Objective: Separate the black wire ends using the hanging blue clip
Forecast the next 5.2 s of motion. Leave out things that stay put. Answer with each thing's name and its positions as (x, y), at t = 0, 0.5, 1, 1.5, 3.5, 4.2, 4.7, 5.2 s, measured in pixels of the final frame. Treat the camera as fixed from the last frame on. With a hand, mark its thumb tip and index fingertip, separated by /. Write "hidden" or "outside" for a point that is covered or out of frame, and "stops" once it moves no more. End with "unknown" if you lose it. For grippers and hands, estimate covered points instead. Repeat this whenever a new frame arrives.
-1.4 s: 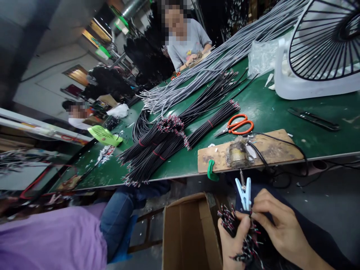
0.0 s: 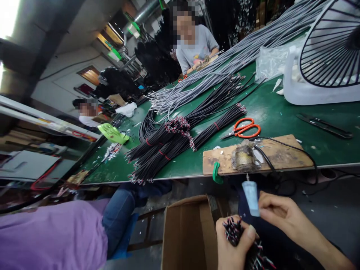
bundle of black wires: (243, 240) (244, 242) (245, 245) (247, 242) (242, 243) (241, 232) (241, 238) (249, 247)
left hand: (252, 225)/(247, 232) (245, 226)/(242, 227) (248, 225)/(244, 231) (260, 228)/(259, 234) (243, 225)/(242, 233) (255, 220)/(254, 224) (257, 227)/(255, 234) (253, 228)/(252, 231)
right hand: (255, 210)/(256, 216) (253, 217)/(255, 228) (256, 221)/(257, 232) (255, 213)/(254, 219) (255, 229)/(252, 227) (250, 186)/(245, 203) (266, 195)/(259, 203) (259, 220)/(262, 232)

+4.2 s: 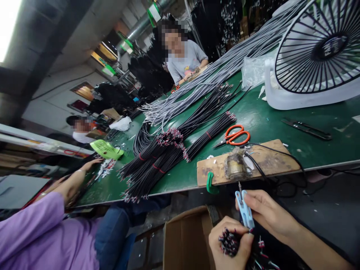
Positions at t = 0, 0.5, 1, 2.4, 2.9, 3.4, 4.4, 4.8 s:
bundle of black wires: (237, 247) (238, 253) (247, 262) (245, 265) (244, 261) (245, 258) (237, 253) (249, 257)
left hand: (250, 232)/(250, 236) (253, 239)/(253, 247) (249, 240)/(250, 243) (248, 240)/(253, 251) (244, 237)/(248, 245) (251, 244)/(252, 245) (250, 238)/(251, 239) (259, 243)/(249, 235)
right hand: (241, 196)/(240, 214) (260, 203)/(255, 211) (255, 231)/(259, 244) (254, 235)/(255, 244) (257, 237)/(257, 246) (255, 232)/(257, 242) (254, 196)/(246, 206) (246, 238)/(249, 246)

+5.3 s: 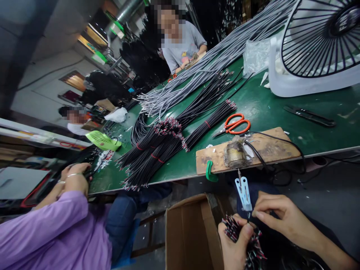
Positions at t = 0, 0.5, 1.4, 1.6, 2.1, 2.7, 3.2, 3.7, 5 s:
bundle of black wires: (243, 238) (246, 241) (245, 240) (244, 240) (242, 240) (236, 226) (237, 231) (247, 234) (239, 238)
left hand: (245, 224)/(242, 225) (250, 226)/(245, 226) (250, 219)/(251, 227) (246, 218)/(246, 226) (250, 225)/(247, 229) (249, 214)/(244, 218) (252, 222)/(247, 224) (255, 215)/(253, 221) (246, 224)/(247, 227)
right hand: (252, 214)/(253, 224) (251, 218)/(255, 224) (252, 214)/(253, 221) (253, 214)/(251, 219) (250, 215)/(252, 223) (244, 180)/(239, 197) (254, 187)/(247, 195) (242, 214)/(243, 220) (250, 214)/(250, 222)

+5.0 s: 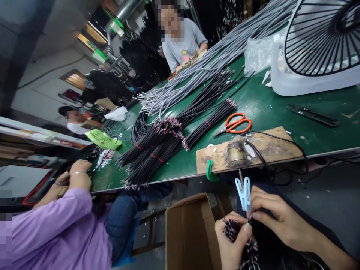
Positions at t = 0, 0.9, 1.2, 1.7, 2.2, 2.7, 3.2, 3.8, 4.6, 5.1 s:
bundle of black wires: (240, 239) (235, 237) (236, 226) (242, 235) (238, 237) (241, 239) (241, 238) (242, 238) (241, 244) (237, 229)
left hand: (247, 225)/(248, 228) (246, 226)/(245, 226) (243, 215)/(243, 216) (246, 219)/(243, 224) (244, 221)/(245, 230) (246, 224)/(249, 234) (246, 221)/(247, 231) (246, 221)/(247, 229) (253, 233)/(252, 233) (249, 216)/(250, 221)
right hand: (252, 215)/(251, 224) (243, 181)/(238, 194) (247, 180)/(237, 197) (249, 211)/(251, 216) (251, 217)/(254, 228) (251, 212)/(252, 223) (252, 212)/(251, 221) (252, 209)/(251, 220) (253, 202)/(252, 211) (242, 179)/(239, 195)

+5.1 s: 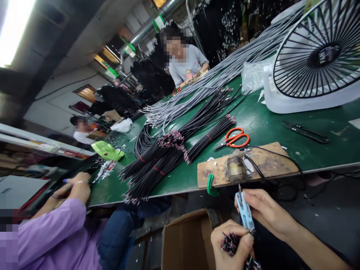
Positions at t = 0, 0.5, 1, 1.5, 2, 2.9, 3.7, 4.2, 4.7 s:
bundle of black wires: (237, 248) (240, 257) (247, 263) (248, 267) (250, 269) (246, 268) (246, 258) (241, 261) (243, 261)
left hand: (249, 234)/(251, 239) (253, 241)/(257, 249) (246, 246)/(243, 250) (248, 246)/(243, 246) (252, 247)/(252, 252) (248, 244)/(247, 249) (248, 238)/(242, 241) (243, 238)/(245, 248) (255, 249)/(252, 253)
right hand: (241, 194)/(238, 210) (258, 207)/(250, 216) (259, 249)/(259, 260) (252, 232)/(253, 243) (255, 236)/(258, 248) (251, 241)/(249, 242) (252, 229)/(250, 239) (245, 235)/(247, 240) (254, 237)/(253, 244)

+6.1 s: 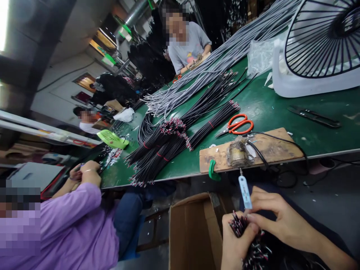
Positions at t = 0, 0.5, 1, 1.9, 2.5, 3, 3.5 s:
bundle of black wires: (244, 235) (237, 234) (240, 235) (232, 235) (231, 236) (236, 236) (235, 222)
right hand: (247, 217)/(246, 222) (250, 223)/(247, 217) (251, 211)/(252, 223) (249, 211)/(246, 212) (248, 210)/(249, 218) (250, 189)/(251, 201) (247, 179)/(239, 194)

